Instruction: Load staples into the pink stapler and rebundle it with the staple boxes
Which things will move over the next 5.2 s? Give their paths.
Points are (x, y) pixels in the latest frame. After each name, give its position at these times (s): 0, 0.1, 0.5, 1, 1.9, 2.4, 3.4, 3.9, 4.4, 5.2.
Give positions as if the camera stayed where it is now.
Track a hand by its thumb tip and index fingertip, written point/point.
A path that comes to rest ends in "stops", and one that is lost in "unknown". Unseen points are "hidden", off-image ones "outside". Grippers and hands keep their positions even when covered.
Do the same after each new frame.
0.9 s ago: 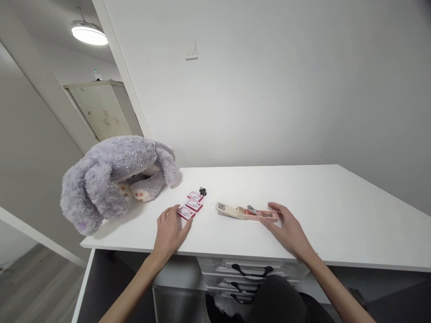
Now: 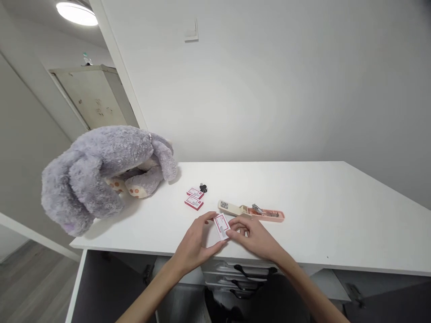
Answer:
red and white staple box: (222, 226) (225, 228) (224, 231) (218, 225) (224, 223) (226, 223) (229, 220) (229, 226) (227, 233) (186, 211)
small silver strip of staples: hidden hidden hidden hidden (212, 224) (215, 228) (221, 236) stops
left hand: (223, 243)/(217, 215) (226, 246)/(218, 215) (223, 240)/(221, 223) (220, 235)/(213, 216) (217, 230)/(216, 216) (218, 230)/(224, 221) (217, 229)/(220, 222) (219, 232)/(216, 236) (224, 244)/(222, 240) (183, 212)/(177, 206)
right hand: (228, 231)/(227, 228) (229, 230)/(226, 227) (232, 226)/(229, 223) (233, 229)/(229, 227) (235, 224)/(234, 225) (239, 223)/(237, 224) (242, 221)/(242, 222) (239, 224)/(234, 215) (235, 229)/(230, 223) (234, 230)/(230, 227)

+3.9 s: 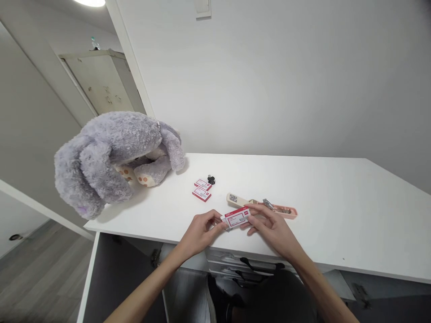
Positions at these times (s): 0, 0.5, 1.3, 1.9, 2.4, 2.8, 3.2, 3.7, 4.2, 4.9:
red and white staple box: (237, 218) (235, 225) (192, 201) (201, 202) (195, 202) stops
small silver strip of staples: (229, 228) (229, 228) (229, 228) (232, 223) (270, 201) (275, 187) (264, 193) (260, 199) hidden hidden
left hand: (227, 224)/(224, 227) (233, 236)/(230, 232) (190, 201)/(184, 195) (210, 211)/(207, 198) (243, 222)/(246, 200) (242, 223)/(243, 204) stops
right hand: (248, 217)/(243, 207) (244, 222)/(238, 216) (243, 223)/(238, 220) (234, 222)/(231, 222) (278, 200)/(267, 202) (279, 187)/(272, 186) (267, 196)/(263, 197) (265, 197)/(262, 200) (266, 199)/(263, 200) (263, 202)/(262, 202)

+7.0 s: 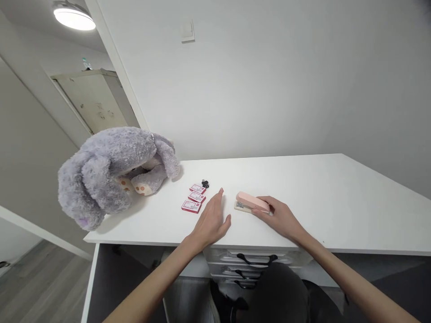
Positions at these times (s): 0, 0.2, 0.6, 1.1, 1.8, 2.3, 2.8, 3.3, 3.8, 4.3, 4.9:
red and white staple box: (191, 206) (191, 206) (189, 203) (206, 214) (245, 210) (252, 216) stops
red and white staple box: (197, 197) (197, 197) (197, 197) (197, 197) (197, 197) (202, 201) (210, 206) (247, 208) (253, 212) stops
red and white staple box: (197, 189) (197, 189) (197, 189) (197, 189) (197, 189) (197, 189) (197, 189) (197, 189) (199, 187) (207, 195) (244, 207)
left hand: (229, 216)/(225, 190) (223, 215)/(224, 197) (194, 209)/(182, 197) (207, 223)/(198, 208) (243, 223)/(237, 203) (211, 204)/(210, 192) (212, 215)/(214, 206) (242, 219)/(242, 194) (209, 198)/(204, 186) (213, 199)/(204, 186) (250, 219)/(239, 191)
right hand: (254, 210)/(253, 201) (253, 211)/(252, 198) (262, 198)/(256, 198) (260, 199)/(257, 203) (258, 200)/(257, 203) (261, 197)/(259, 202) stops

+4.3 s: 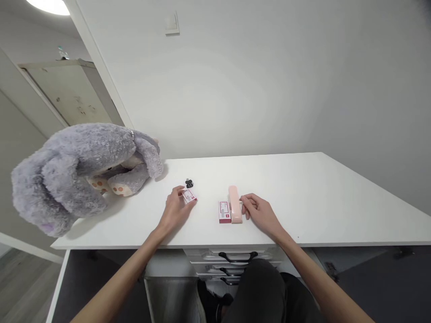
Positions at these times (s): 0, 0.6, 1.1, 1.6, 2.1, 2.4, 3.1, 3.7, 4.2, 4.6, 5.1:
pink stapler: (235, 205) (235, 205) (235, 205) (235, 205) (235, 205) (235, 205) (235, 205) (237, 205) (266, 199) (295, 192) (295, 190)
red and white staple box: (225, 222) (225, 222) (225, 222) (225, 222) (225, 222) (225, 222) (225, 222) (225, 222) (256, 214) (283, 205) (282, 205)
red and white staple box: (224, 211) (224, 211) (224, 211) (224, 211) (224, 211) (224, 211) (225, 217) (225, 220) (255, 212) (283, 202) (283, 202)
red and white staple box: (189, 196) (224, 208) (224, 208) (224, 208) (224, 208) (224, 208) (224, 208) (226, 209) (256, 203) (286, 196) (286, 195)
black binder clip: (189, 183) (189, 183) (191, 184) (219, 194) (223, 195) (223, 196) (223, 196) (223, 197) (246, 191) (271, 186) (275, 186)
left hand: (194, 200)/(186, 187) (228, 220)/(220, 192) (193, 193)/(192, 181) (207, 209)/(216, 182) (208, 211)/(217, 188) (207, 212)/(216, 188) (182, 203)/(186, 191) (179, 202)/(180, 193) (180, 201)/(181, 193) (181, 201)/(181, 192) (183, 200)/(185, 193)
right hand: (242, 197)/(241, 204) (242, 196)/(241, 204) (242, 196)/(240, 203) (243, 196)/(241, 204) (242, 196)/(240, 204) (241, 196)/(240, 205) (208, 236)/(200, 228) (195, 206)/(208, 194) (222, 203)/(231, 190) (249, 197)/(254, 186) (247, 186)/(255, 179)

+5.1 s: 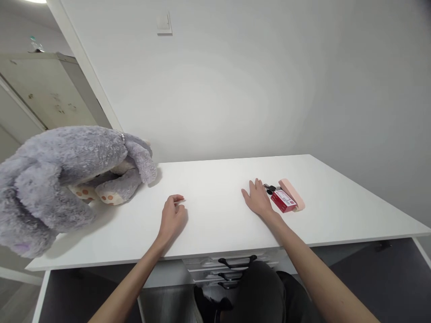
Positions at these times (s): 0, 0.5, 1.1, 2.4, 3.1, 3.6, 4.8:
left hand: (181, 208)/(183, 200) (181, 207)/(183, 200) (192, 207)/(193, 210) (191, 209)/(194, 210) stops
right hand: (245, 190)/(251, 182) (246, 193)/(254, 186) (238, 214)/(239, 200) (237, 213)/(238, 201) (240, 213)/(237, 202) (242, 212)/(237, 203) (273, 214)/(268, 211)

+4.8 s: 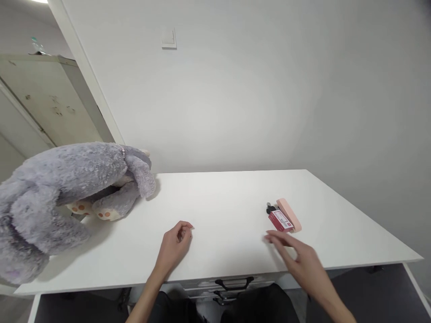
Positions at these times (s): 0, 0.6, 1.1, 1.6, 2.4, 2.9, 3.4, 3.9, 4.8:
pink stapler: (290, 214) (289, 216) (302, 214) (214, 234) (206, 238) (208, 238) (221, 241) (229, 231) (229, 227)
left hand: (190, 230)/(192, 231) (189, 232)/(192, 232) (188, 232)/(192, 233) (199, 239)/(202, 227) (204, 241)/(200, 248) (206, 246)/(206, 241) (205, 241)/(206, 239) (224, 228)/(225, 227) (226, 223)/(226, 227)
right hand: (274, 241)/(268, 235) (292, 231)/(296, 221) (306, 226)/(311, 220) (227, 242)/(223, 231) (208, 242)/(205, 235) (212, 239)/(211, 229) (238, 243)/(239, 231) (236, 241)/(241, 238) (233, 237)/(237, 236)

